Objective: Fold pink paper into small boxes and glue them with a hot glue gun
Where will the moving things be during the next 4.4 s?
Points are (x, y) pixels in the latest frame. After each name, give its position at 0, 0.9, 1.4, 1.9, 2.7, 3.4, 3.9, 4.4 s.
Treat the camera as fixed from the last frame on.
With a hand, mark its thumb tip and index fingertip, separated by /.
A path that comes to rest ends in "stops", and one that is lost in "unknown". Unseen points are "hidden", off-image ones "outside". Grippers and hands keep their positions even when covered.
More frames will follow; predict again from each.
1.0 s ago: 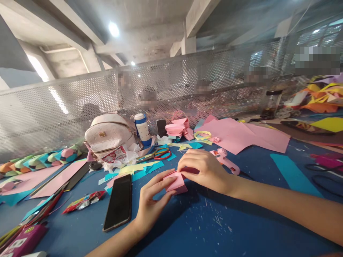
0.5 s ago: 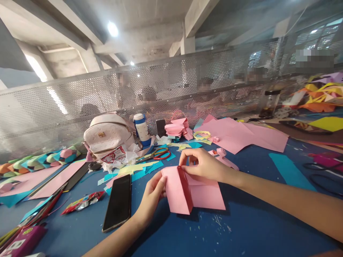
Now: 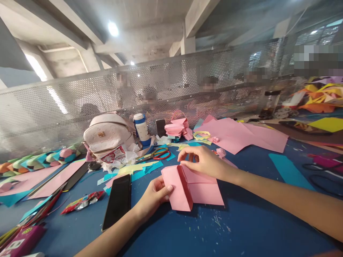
folded pink paper box with flap: (189, 187) (182, 182) (180, 178) (177, 184) stops
pink hot glue gun: (222, 155) (220, 158) (223, 148) (209, 169) (210, 165) (200, 165) (198, 163) hidden
left hand: (174, 185)/(180, 178) (178, 195)/(178, 184) (172, 187)/(173, 180) (172, 189)/(174, 179) (174, 189)/(174, 178) (175, 191)/(176, 183) stops
right hand: (183, 161)/(179, 161) (226, 163)/(221, 159) (220, 152)/(219, 162) (207, 179)/(203, 178) (207, 174)/(204, 174) (199, 173)/(207, 173) (198, 171)/(208, 172) unknown

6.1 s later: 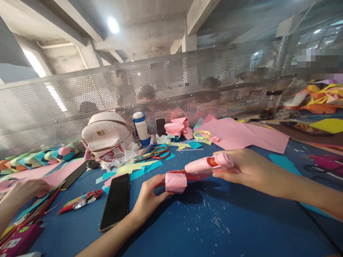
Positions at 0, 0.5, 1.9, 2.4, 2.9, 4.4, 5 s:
pink hot glue gun: (213, 164) (217, 164) (215, 165) (215, 159) hidden (218, 159) (218, 159)
left hand: (174, 191)/(174, 179) (174, 191)/(174, 180) (174, 191)/(174, 179) (174, 191)/(174, 180) (173, 191)/(174, 180) (168, 185)/(168, 174) (169, 183)/(162, 162)

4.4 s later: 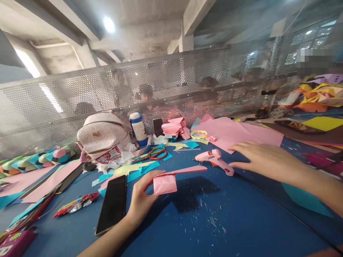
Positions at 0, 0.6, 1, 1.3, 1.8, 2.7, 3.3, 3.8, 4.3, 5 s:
folded pink paper box with flap: (170, 181) (170, 176) (172, 177) (170, 180) (168, 181) (166, 175) (167, 183) (166, 184) (167, 186) (170, 192)
left hand: (165, 185)/(165, 174) (165, 184)/(159, 163) (157, 177)/(165, 170) (159, 177)/(166, 173) (158, 176)/(167, 173) (170, 187)/(155, 160) (154, 174)/(161, 165) (155, 174)/(165, 166) (157, 177)/(166, 166) (161, 183)/(170, 168)
right hand: (226, 165)/(225, 154) (190, 169)/(180, 166) (190, 172)/(180, 167) (189, 183)/(178, 176) (188, 188)/(175, 182) (185, 188)/(170, 171) (186, 190)/(170, 177) (187, 194)/(169, 181) (190, 205)/(171, 183) (193, 208)/(167, 180)

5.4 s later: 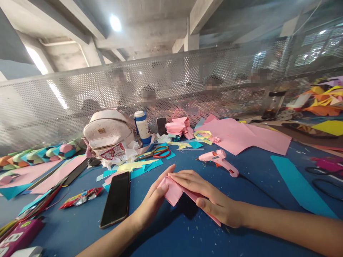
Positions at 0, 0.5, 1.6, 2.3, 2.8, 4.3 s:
left hand: (167, 181)/(175, 167) (166, 179)/(174, 166) (169, 183)/(174, 167) (170, 183)/(173, 166) (175, 190)/(173, 166) (174, 188)/(173, 167)
right hand: (197, 204)/(172, 178) (196, 208)/(170, 180) (195, 214)/(170, 181) (199, 216)/(169, 182) (197, 213)/(170, 183) (196, 209)/(173, 189)

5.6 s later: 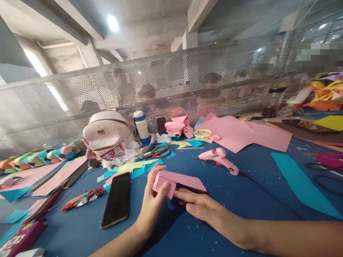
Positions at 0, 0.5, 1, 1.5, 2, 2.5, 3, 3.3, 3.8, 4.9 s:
folded pink paper box with flap: (173, 183) (178, 185) (179, 189) stops
left hand: (168, 180)/(166, 169) (180, 191)/(173, 179) (178, 197)/(176, 191) (178, 201)/(171, 196) (180, 207)/(173, 205) (181, 210)/(175, 208) (182, 213)/(176, 208) (183, 214)/(177, 205) (184, 212)/(180, 203) (183, 213)/(177, 208)
right hand: (185, 207)/(169, 191) (183, 196)/(176, 195) (185, 199)/(183, 202) (186, 196)/(185, 199) (187, 194)/(186, 198) (186, 194)/(187, 203) (189, 198)/(189, 208) (189, 198)/(189, 206) (187, 198)/(188, 205) (187, 195)/(186, 207)

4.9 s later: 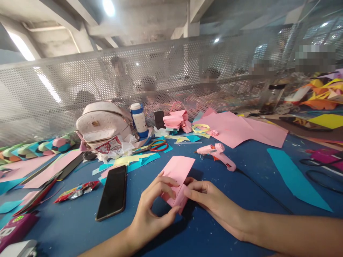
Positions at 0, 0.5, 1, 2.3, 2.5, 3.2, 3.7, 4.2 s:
left hand: (180, 206)/(175, 201) (180, 205)/(174, 204) (181, 206)/(176, 196) (181, 204)/(180, 189) (181, 204)/(180, 189) (180, 205)/(182, 188) (181, 204)/(183, 186) (182, 205)/(181, 184)

